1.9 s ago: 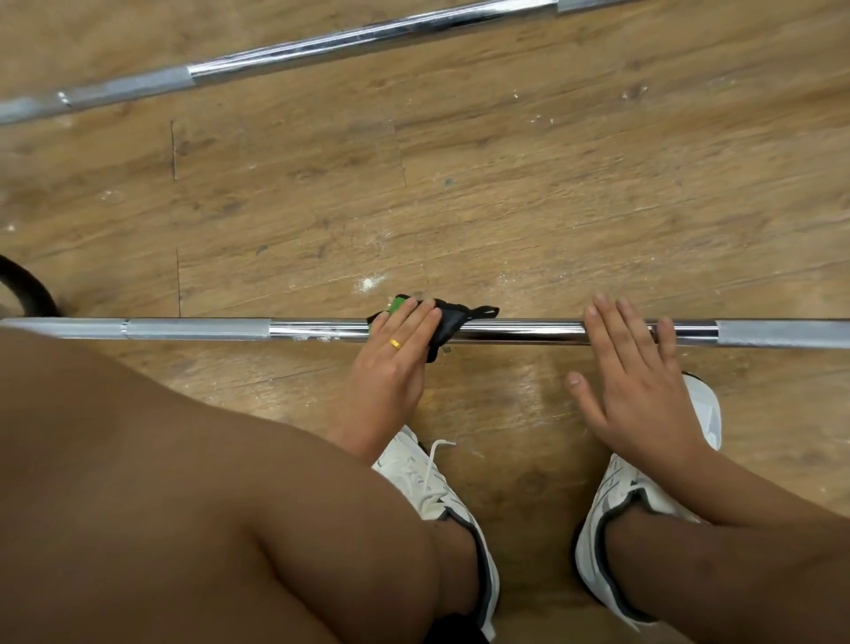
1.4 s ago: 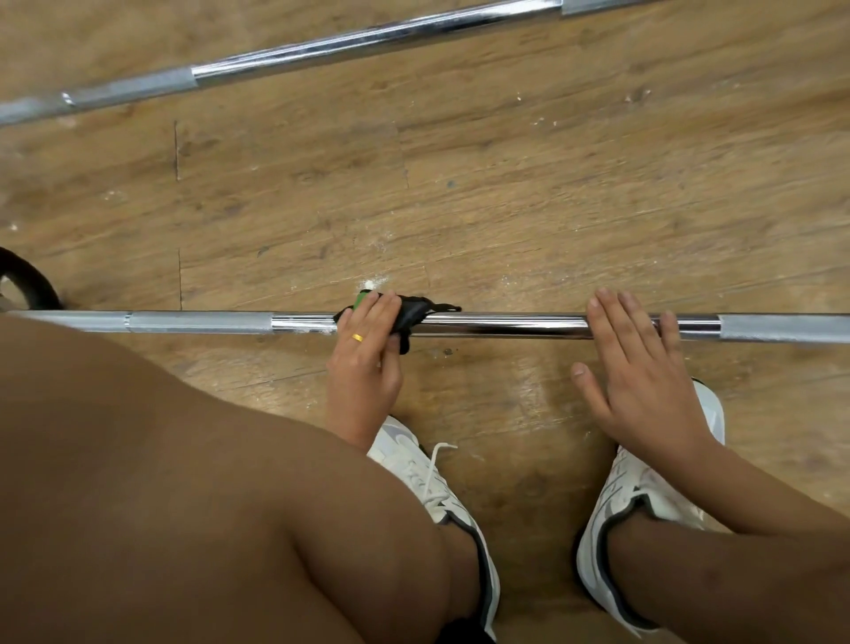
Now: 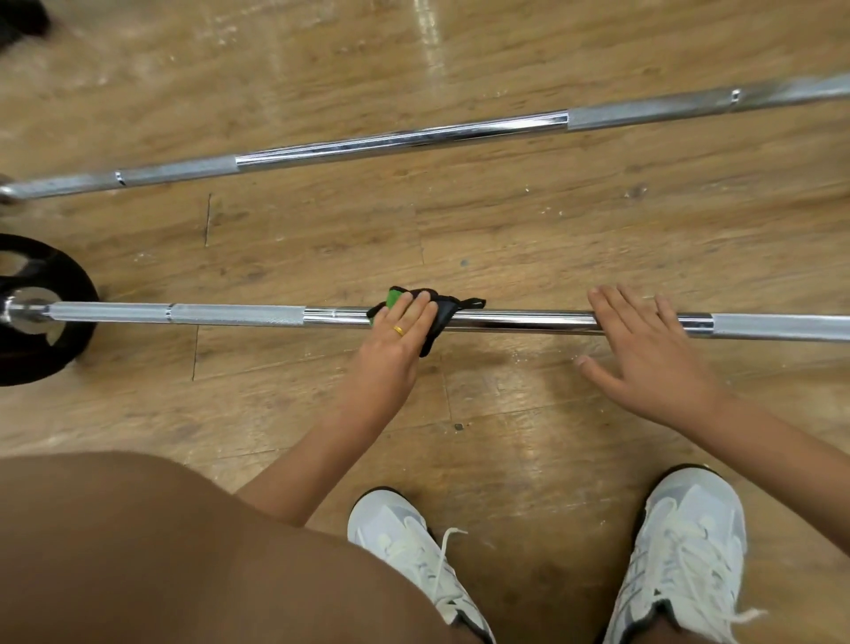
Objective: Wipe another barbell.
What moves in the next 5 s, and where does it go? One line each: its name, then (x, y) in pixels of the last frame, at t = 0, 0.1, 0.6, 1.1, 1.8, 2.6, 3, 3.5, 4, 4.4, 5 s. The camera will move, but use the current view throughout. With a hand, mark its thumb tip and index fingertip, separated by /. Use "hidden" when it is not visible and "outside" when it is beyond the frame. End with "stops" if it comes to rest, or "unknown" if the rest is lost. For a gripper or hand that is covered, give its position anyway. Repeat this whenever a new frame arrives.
green and black cloth: (430, 308) (431, 308) (411, 301) (379, 279) (340, 282) (351, 313) (358, 332) (369, 348) (380, 367) (392, 384) (355, 405)
chrome barbell with thick medium black plates: (509, 320) (509, 321) (508, 315) (506, 290) (506, 293) (508, 327) (509, 347) (510, 369) (512, 386) (512, 407) (513, 431)
left hand: (400, 348)/(424, 303) (397, 342)/(423, 299) (388, 337)/(403, 296) (357, 299)/(370, 267) (326, 301)/(342, 275) (334, 331)/(353, 302) (340, 354)/(353, 325) (363, 379)/(365, 346) (360, 385)/(373, 357) (357, 410)/(377, 380) (328, 431)/(340, 399)
right hand: (580, 355)/(595, 292) (578, 358)/(586, 293) (550, 353)/(549, 285) (550, 327)/(543, 257) (552, 330)/(545, 260) (552, 368)/(548, 299) (554, 391)/(550, 321) (551, 413)/(553, 342) (558, 432)/(559, 362) (564, 456)/(561, 386) (571, 487)/(558, 416)

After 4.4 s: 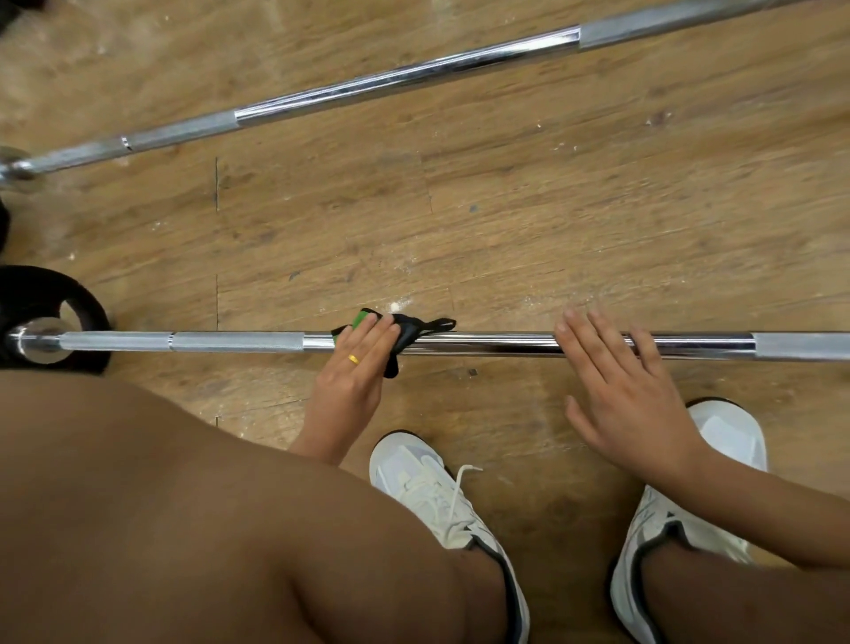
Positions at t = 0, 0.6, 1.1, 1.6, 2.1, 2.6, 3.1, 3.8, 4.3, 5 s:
green and black cloth: (402, 329) (368, 351) (371, 344) (383, 317) (387, 290) (387, 257) (388, 255) (363, 261) (354, 259) (345, 247)
chrome barbell with thick medium black plates: (523, 345) (525, 369) (523, 362) (523, 332) (523, 302) (524, 265) (523, 261) (492, 269) (483, 265) (483, 259)
left hand: (370, 355)/(388, 325) (343, 376)/(353, 345) (350, 373)/(358, 338) (361, 352)/(374, 316) (357, 313)/(376, 283) (350, 292)/(377, 253) (354, 279)/(386, 249) (332, 297)/(354, 257) (320, 299)/(338, 257) (324, 297)/(344, 249)
right hand: (577, 391)/(573, 321) (584, 419)/(570, 350) (582, 412)/(569, 342) (573, 383)/(565, 311) (572, 346)/(560, 274) (572, 306)/(559, 229) (573, 298)/(563, 223) (516, 318)/(486, 250) (502, 310)/(470, 243) (499, 301)/(472, 233)

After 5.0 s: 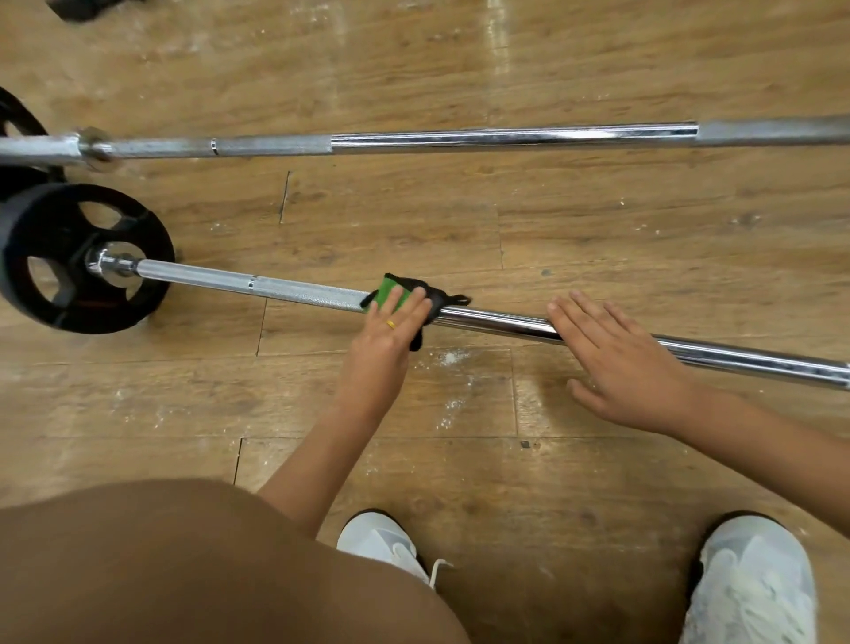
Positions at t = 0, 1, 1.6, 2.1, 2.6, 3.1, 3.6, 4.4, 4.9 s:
green and black cloth: (422, 295) (414, 330) (376, 356) (397, 384) (397, 381) (389, 343) (426, 309) (397, 303) (382, 302)
chrome barbell with thick medium black plates: (564, 335) (570, 370) (569, 409) (570, 432) (568, 434) (574, 390) (596, 353) (567, 346) (528, 333)
left hand: (389, 341)/(422, 297) (383, 354)/(403, 316) (342, 390)/(365, 346) (369, 413)/(385, 374) (369, 421)/(383, 378) (346, 369)/(376, 337) (362, 359)/(406, 319) (361, 329)/(389, 309) (369, 323)/(388, 298)
right hand: (575, 381)/(557, 306) (567, 421)/(551, 342) (567, 471)/(549, 386) (580, 491)/(546, 414) (586, 473)/(547, 412) (592, 458)/(555, 371) (577, 396)/(567, 314) (579, 390)/(527, 311) (412, 357)/(418, 307)

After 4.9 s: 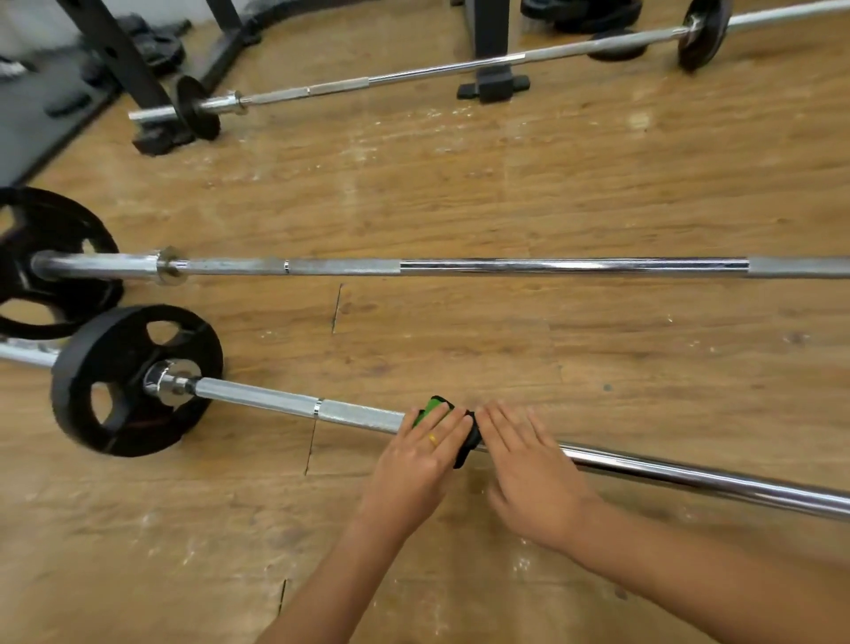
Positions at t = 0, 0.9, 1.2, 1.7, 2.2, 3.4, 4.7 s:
green and black cloth: (458, 425) (426, 420) (437, 423) (458, 426) (456, 426) (430, 398) (456, 421)
chrome barbell with thick medium black plates: (624, 465) (614, 470) (494, 446) (624, 470) (608, 465) (634, 438) (637, 460)
left hand: (445, 448)/(464, 420) (414, 457)/(428, 419) (413, 449)/(431, 416) (429, 456)/(449, 420) (420, 460)/(450, 417) (392, 418)/(417, 387) (414, 434)/(447, 401)
right hand: (498, 490)/(492, 430) (483, 485)/(487, 405) (512, 474)/(497, 396) (500, 472)/(507, 404) (505, 465)/(509, 400) (525, 445)/(508, 383) (524, 467)/(505, 396)

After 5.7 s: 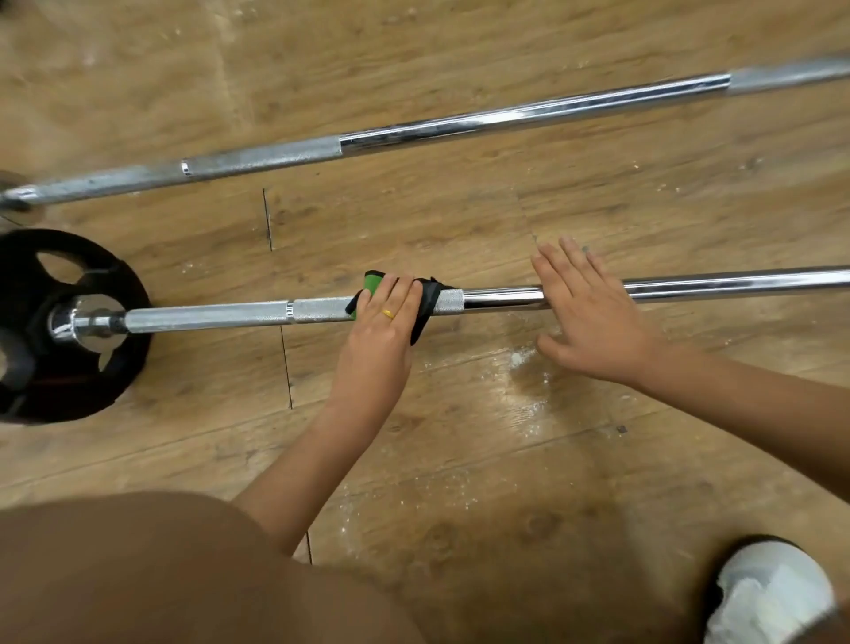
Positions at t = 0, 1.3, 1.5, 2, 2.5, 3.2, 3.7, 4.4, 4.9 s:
green and black cloth: (420, 292) (449, 299) (436, 310) (442, 342) (477, 369) (437, 398) (413, 431) (443, 460) (455, 463)
chrome barbell with thick medium black plates: (651, 289) (667, 298) (670, 306) (687, 341) (706, 376) (706, 411) (704, 444) (708, 479) (714, 483)
left hand: (389, 334)/(409, 285) (411, 334)/(438, 292) (406, 349)/(429, 305) (399, 380)/(434, 333) (423, 406)/(473, 363) (393, 434)/(422, 390) (367, 464)/(398, 420) (387, 495)/(429, 455) (393, 498)/(443, 458)
right hand: (543, 335)/(542, 260) (546, 343)/(542, 257) (541, 353)/(541, 266) (554, 393)/(547, 305) (558, 430)/(552, 337) (573, 472)/(556, 380) (583, 513)/(565, 417) (585, 531)/(566, 443) (571, 534)/(567, 443)

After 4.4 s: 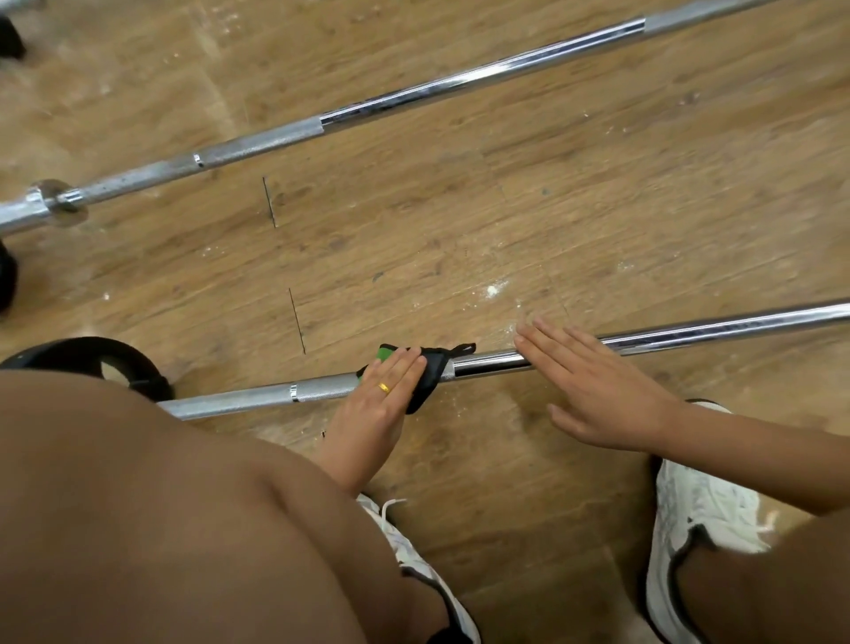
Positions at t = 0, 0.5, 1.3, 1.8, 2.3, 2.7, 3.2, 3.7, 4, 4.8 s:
green and black cloth: (428, 364) (437, 363) (409, 318) (388, 273) (364, 247) (347, 242) (321, 250) (325, 253) (332, 259) (373, 288)
chrome barbell with thick medium black plates: (637, 341) (643, 344) (625, 291) (603, 241) (584, 206) (568, 200) (542, 206) (543, 216) (556, 218) (572, 252)
left hand: (385, 398)/(414, 357) (390, 399)/(425, 356) (364, 357)/(396, 311) (346, 318)/(380, 270) (326, 278)/(350, 233) (320, 266)/(336, 228) (304, 273)/(310, 237) (309, 269)/(320, 247) (313, 270)/(329, 252) (340, 325)/(359, 276)
right hand: (548, 403)/(525, 333) (539, 410)/(525, 334) (532, 358)/(513, 284) (498, 296)/(488, 228) (469, 266)/(463, 200) (472, 259)/(463, 196) (439, 263)/(425, 205) (442, 272)/(427, 213) (444, 277)/(427, 218) (451, 319)/(432, 253)

